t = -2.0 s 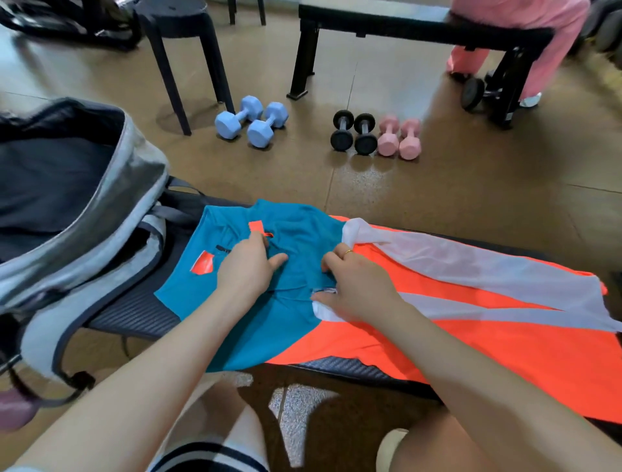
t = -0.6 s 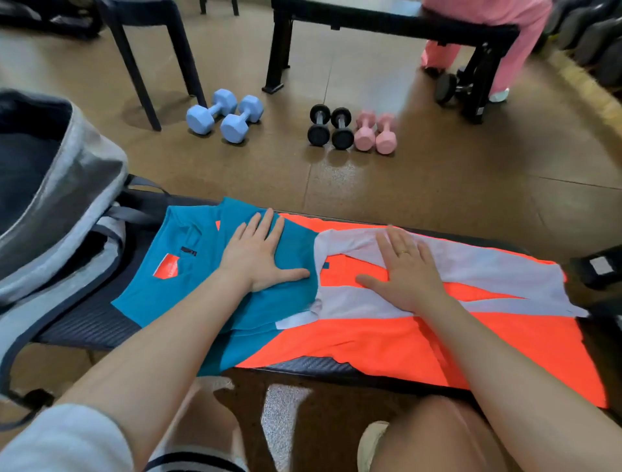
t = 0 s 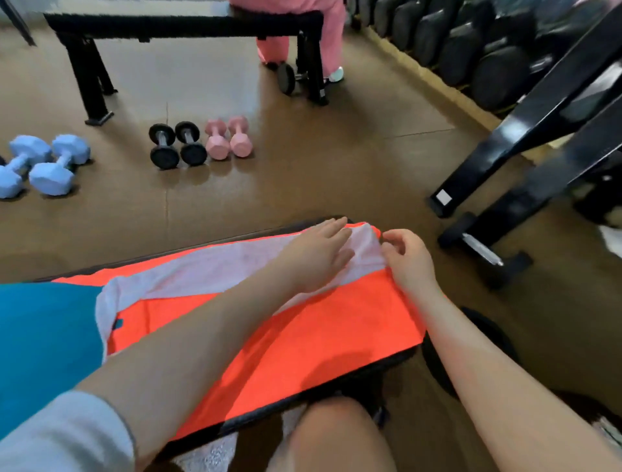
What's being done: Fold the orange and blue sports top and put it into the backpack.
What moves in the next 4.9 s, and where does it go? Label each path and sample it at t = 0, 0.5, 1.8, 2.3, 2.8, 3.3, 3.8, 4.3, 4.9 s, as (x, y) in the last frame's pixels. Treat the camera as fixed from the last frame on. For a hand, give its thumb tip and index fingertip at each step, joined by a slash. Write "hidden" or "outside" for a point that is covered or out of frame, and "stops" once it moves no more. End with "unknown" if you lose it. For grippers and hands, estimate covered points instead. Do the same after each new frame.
orange and blue sports top: (185, 326) (267, 308) (268, 302) (274, 290) (292, 276) (198, 318) (89, 370) (90, 373) outside
left hand: (350, 246)/(348, 222) (368, 243)/(347, 219) (342, 205)/(334, 208) unknown
right hand: (385, 246)/(380, 240) (377, 248)/(373, 241) (367, 230)/(369, 228) (378, 224)/(375, 221) (380, 221)/(379, 218) (343, 200)/(351, 206) (92, 272)/(106, 272) (107, 283)/(103, 283) outside

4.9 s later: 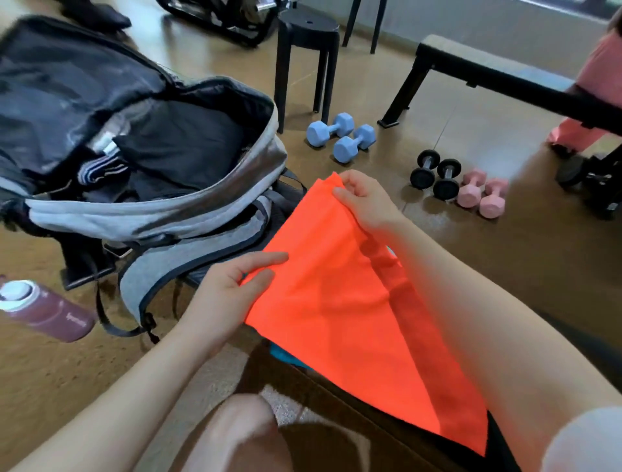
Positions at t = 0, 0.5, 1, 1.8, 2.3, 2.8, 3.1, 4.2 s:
orange and blue sports top: (350, 311) (341, 306) (351, 304) (360, 292) (361, 294) (359, 294) (393, 306) (374, 321)
left hand: (273, 270)/(292, 255) (254, 285)/(263, 253) (345, 331)/(338, 262) (350, 364)/(356, 336) (420, 361)/(409, 341) (511, 423)/(472, 382) (515, 415)/(504, 410) (320, 307)/(318, 305)
right hand: (338, 191)/(333, 191) (319, 198)/(326, 195) (355, 271)/(353, 237) (402, 377)/(396, 328) (476, 307)/(490, 299) (471, 284)/(481, 295) (514, 304)/(521, 311) (376, 234)/(371, 215)

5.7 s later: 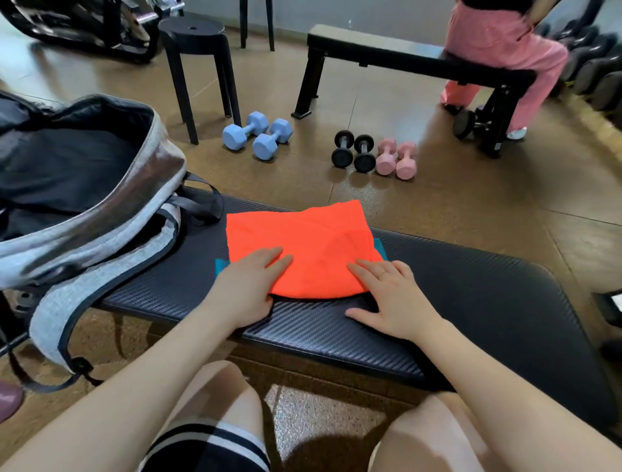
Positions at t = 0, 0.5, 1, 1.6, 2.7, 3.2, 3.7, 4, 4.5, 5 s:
orange and blue sports top: (303, 251) (305, 243) (344, 292) (335, 283) (292, 286) (295, 276) (242, 126) outside outside (41, 140)
left hand: (272, 290)/(294, 246) (259, 266)/(264, 251) (279, 248)/(285, 247) (359, 310)/(355, 257) (276, 255)/(269, 238) (288, 250)/(271, 251) (233, 162)/(209, 138) (36, 30)/outside outside outside
right hand: (347, 308)/(349, 265) (373, 255)/(367, 254) (393, 237)/(392, 238) (383, 261)/(384, 257) (285, 265)/(304, 226) (298, 242)/(310, 239) (258, 153)/(254, 171) outside/(86, 44) outside/(31, 72) (15, 183)/(58, 170)

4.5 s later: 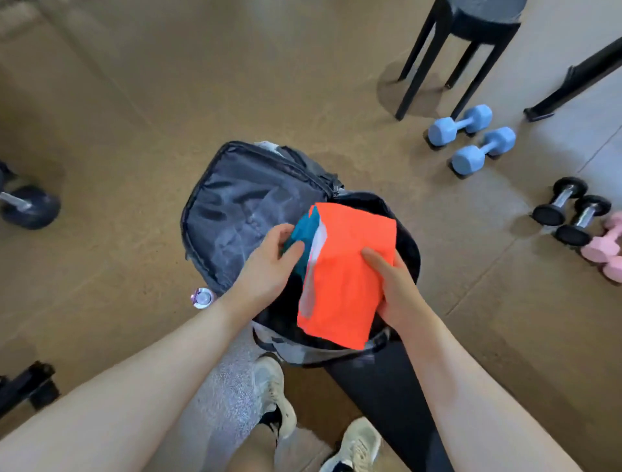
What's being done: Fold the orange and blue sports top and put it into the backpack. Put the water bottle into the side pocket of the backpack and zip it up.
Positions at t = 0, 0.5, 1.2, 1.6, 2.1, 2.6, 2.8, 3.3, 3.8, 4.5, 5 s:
orange and blue sports top: (342, 272) (332, 252) (300, 223) (300, 223) hidden hidden hidden hidden hidden hidden hidden
gray and black backpack: (287, 243) (287, 243) (313, 252) (303, 247) (297, 241) (314, 250) stops
purple water bottle: (202, 298) (202, 298) (202, 298) (202, 298) (202, 298) (202, 298) (202, 298) (218, 297) (191, 298) (226, 249) (371, 217)
left hand: (302, 241)/(302, 227) (286, 263)/(289, 238) (199, 197)/(192, 176) (185, 198)/(186, 189) (321, 303)/(327, 285) (216, 299)/(223, 283) (140, 297)/(146, 284) (140, 313)/(141, 305) (138, 319)/(137, 305) (121, 262)/(141, 207) (322, 205)/(349, 147)
right hand: (355, 252)/(360, 240) (304, 268)/(323, 245) (244, 196)/(241, 203) (232, 199)/(227, 201) (381, 285)/(385, 300) (301, 289)/(304, 279) (194, 296)/(195, 295) (188, 308)/(200, 283) (165, 300)/(173, 283) (189, 251)/(230, 197) (364, 196)/(379, 163)

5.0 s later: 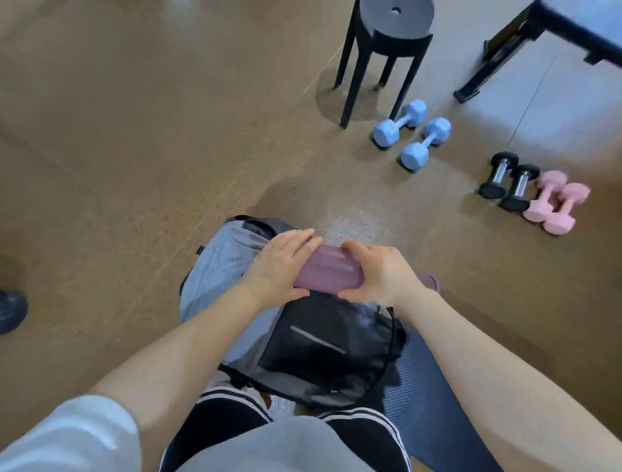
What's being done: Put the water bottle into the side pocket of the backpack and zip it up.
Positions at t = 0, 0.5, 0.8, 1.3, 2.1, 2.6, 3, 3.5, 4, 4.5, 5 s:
gray and black backpack: (287, 321) (287, 321) (287, 321) (279, 328) (277, 329) (279, 325) (277, 318) (275, 319) (276, 319) (271, 315) (274, 314)
purple water bottle: (345, 272) (351, 230) (350, 248) (341, 271) (343, 272) (344, 272) (331, 271) (325, 282) (321, 277) (313, 284) (321, 281)
left hand: (304, 298)/(314, 241) (323, 229)/(324, 192) (311, 223)/(304, 222) (308, 253)/(294, 236) (294, 236)/(309, 251) (312, 234)/(298, 235) (304, 222)/(312, 212) (303, 226)/(309, 221) (298, 224)/(291, 225) (312, 229)/(307, 228) (309, 228)/(304, 228)
right hand: (338, 293)/(343, 249) (342, 233)/(345, 194) (339, 247)/(340, 216) (333, 263)/(335, 235) (333, 259)/(338, 231) (333, 258)/(337, 228) (320, 254)/(319, 224) (304, 271)/(317, 243) (310, 259)/(320, 237) (300, 256)/(314, 240) (333, 268)/(343, 253)

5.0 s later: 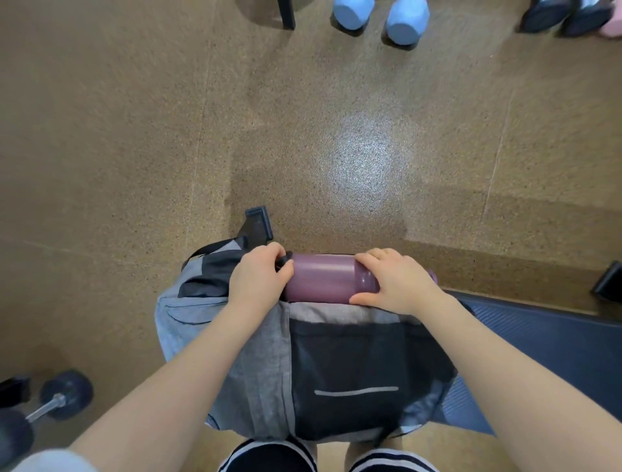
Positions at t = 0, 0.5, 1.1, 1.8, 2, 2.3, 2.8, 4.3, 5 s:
gray and black backpack: (301, 346) (302, 344) (310, 341) (309, 339) (302, 338) (303, 335) (306, 362) (301, 351) (298, 356)
purple water bottle: (342, 278) (330, 283) (328, 276) (320, 275) (316, 276) (316, 251) stops
left hand: (288, 256)/(283, 254) (307, 252)/(302, 248) (304, 249)/(292, 247) (301, 248)/(290, 243) (296, 251)/(285, 245) (333, 287)/(344, 278) (370, 390)/(387, 388) (330, 362)/(296, 281) (288, 327)/(302, 303)
right hand: (347, 296)/(354, 256) (334, 290)/(339, 274) (349, 288)/(383, 270) (343, 285)/(356, 262) (335, 287)/(344, 260) (408, 297)/(410, 278) (442, 320)/(442, 319) (315, 302)/(322, 302) (321, 311)/(330, 310)

